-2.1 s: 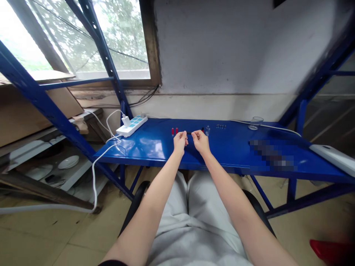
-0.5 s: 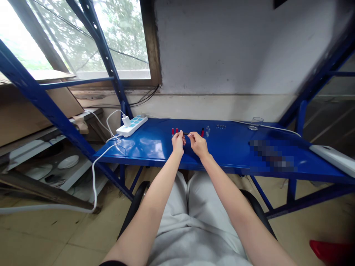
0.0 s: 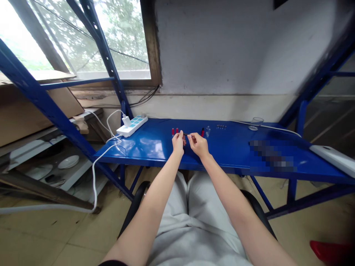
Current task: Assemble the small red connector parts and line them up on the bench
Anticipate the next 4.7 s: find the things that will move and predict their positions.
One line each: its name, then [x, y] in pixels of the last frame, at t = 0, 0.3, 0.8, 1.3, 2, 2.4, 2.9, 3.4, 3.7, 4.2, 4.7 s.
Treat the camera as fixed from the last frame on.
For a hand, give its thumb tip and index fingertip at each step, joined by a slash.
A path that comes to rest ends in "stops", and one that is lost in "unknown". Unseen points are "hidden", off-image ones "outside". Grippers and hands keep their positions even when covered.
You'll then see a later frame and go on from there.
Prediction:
dark connector body: [184, 138] [184, 138] [184, 138] [182, 136] [187, 137] [189, 136] [191, 135] [206, 135] [206, 135] [205, 134] [203, 134]
clear connector cap: [187, 135] [187, 135] [187, 135] [188, 133] [188, 132] [189, 130] [193, 132] hidden hidden hidden [209, 138]
left hand: [182, 129]/[183, 137] [183, 130]/[183, 137] [183, 130]/[183, 138] [179, 129]/[181, 137] [188, 131]/[188, 135] [187, 131]/[189, 135] [188, 133]/[190, 133] [187, 135]/[190, 135] stops
right hand: [189, 137]/[189, 137] [190, 137]/[189, 137] [190, 136]/[190, 137] [191, 135]/[190, 134] [193, 135]/[192, 136] [189, 137]/[189, 140] [191, 138]/[191, 140] [203, 137]/[203, 139] [204, 137]/[205, 138] [203, 137]/[205, 139] [209, 138]/[208, 138]

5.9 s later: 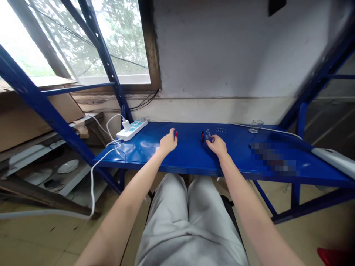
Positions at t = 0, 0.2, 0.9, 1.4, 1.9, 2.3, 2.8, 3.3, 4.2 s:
red connector body: [177, 135] [177, 135] [176, 134] [182, 136] [183, 137] [187, 138] stops
left hand: [175, 137]/[174, 130] [177, 142]/[176, 132] [176, 138]/[177, 133] [179, 135]/[181, 135] [181, 137]/[183, 135] [186, 138]/[188, 138] [183, 136]/[185, 136] [185, 136]/[186, 139] [180, 134]/[182, 137]
right hand: [208, 141]/[210, 138] [210, 140]/[212, 137] [217, 136]/[215, 134] [201, 137]/[198, 135] [190, 138]/[189, 139] [192, 137]/[193, 142] [196, 136]/[196, 143] [190, 139]/[191, 141] [188, 142]/[188, 143]

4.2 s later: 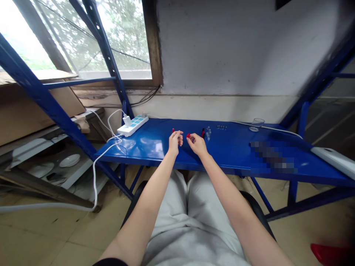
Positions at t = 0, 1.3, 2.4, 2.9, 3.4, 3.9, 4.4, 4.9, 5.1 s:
red connector body: [189, 136] [205, 137] stops
right hand: [188, 139]/[188, 139] [205, 140]/[207, 142] [209, 140]/[209, 140] [208, 140]/[210, 143] [225, 136]/[228, 135] [220, 139]/[223, 139] [216, 140]/[217, 141] stops

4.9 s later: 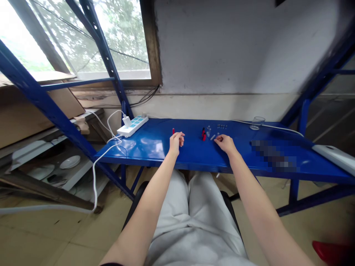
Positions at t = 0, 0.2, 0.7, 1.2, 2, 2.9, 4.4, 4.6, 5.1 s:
red connector body: [173, 131] [173, 131] [173, 131] [173, 131] [179, 131] [179, 133] [205, 141] stops
clear connector cap: hidden hidden hidden [174, 134] [183, 131] [184, 135] [211, 144] stops
left hand: [182, 132]/[184, 136] [182, 133]/[184, 136] [181, 133]/[183, 137] [167, 131]/[166, 123] [177, 129]/[179, 131] [177, 129]/[179, 133] [207, 144]/[203, 142] [205, 144]/[203, 139] [204, 143]/[207, 138]
right hand: [215, 140]/[216, 141] [215, 140]/[216, 142] [214, 140]/[216, 138] [224, 134]/[225, 132] [208, 132]/[207, 133] [186, 134]/[186, 138] [211, 144]/[213, 145] stops

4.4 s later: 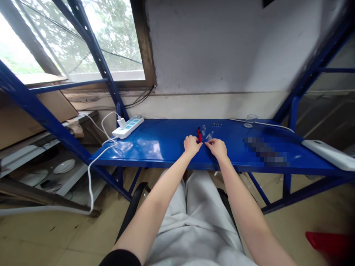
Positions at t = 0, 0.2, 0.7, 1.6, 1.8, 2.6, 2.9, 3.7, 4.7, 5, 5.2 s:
red connector body: [200, 140] [200, 140] [200, 140] [172, 130] [173, 131] [174, 133] [174, 133] [178, 136] [175, 137] [167, 132] [163, 132]
clear connector cap: [206, 143] [206, 143] [206, 143] [191, 122] [179, 134] [180, 136] [180, 137] [181, 139] [179, 138] hidden hidden
left hand: [202, 143]/[198, 142] [200, 143]/[198, 139] [198, 142]/[202, 138] [170, 133]/[169, 132] [170, 133]/[169, 132] [171, 135]/[171, 134] [171, 135]/[172, 132] [177, 138]/[175, 136] [178, 139]/[177, 138] [169, 136]/[168, 137] [164, 136]/[163, 137]
right hand: [206, 142]/[208, 143] [206, 143]/[208, 143] [206, 143]/[208, 144] [189, 128]/[188, 129] [181, 135]/[182, 137] [182, 139]/[183, 140] [182, 139]/[183, 141] [180, 139]/[183, 141] [180, 141]/[178, 138] [183, 140]/[180, 136] [183, 139]/[180, 136]

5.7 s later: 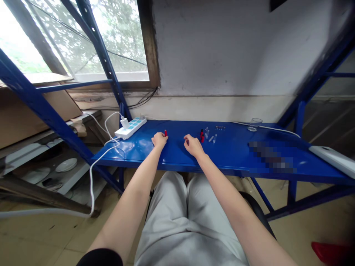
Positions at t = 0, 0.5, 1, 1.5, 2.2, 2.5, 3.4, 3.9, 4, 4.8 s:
left hand: [168, 137]/[166, 138] [169, 137]/[166, 137] [184, 137]/[185, 136] [200, 143]/[204, 133] [199, 141]/[199, 141] [196, 139]/[195, 139] [195, 139]/[195, 139] [195, 139]/[195, 138] [195, 139]/[195, 137] [199, 142]/[203, 134]
right hand: [187, 141]/[183, 140] [187, 141]/[183, 140] [203, 132]/[201, 130] [223, 140]/[220, 140] [215, 143]/[215, 143] [213, 142]/[215, 143] [207, 143]/[208, 144] stops

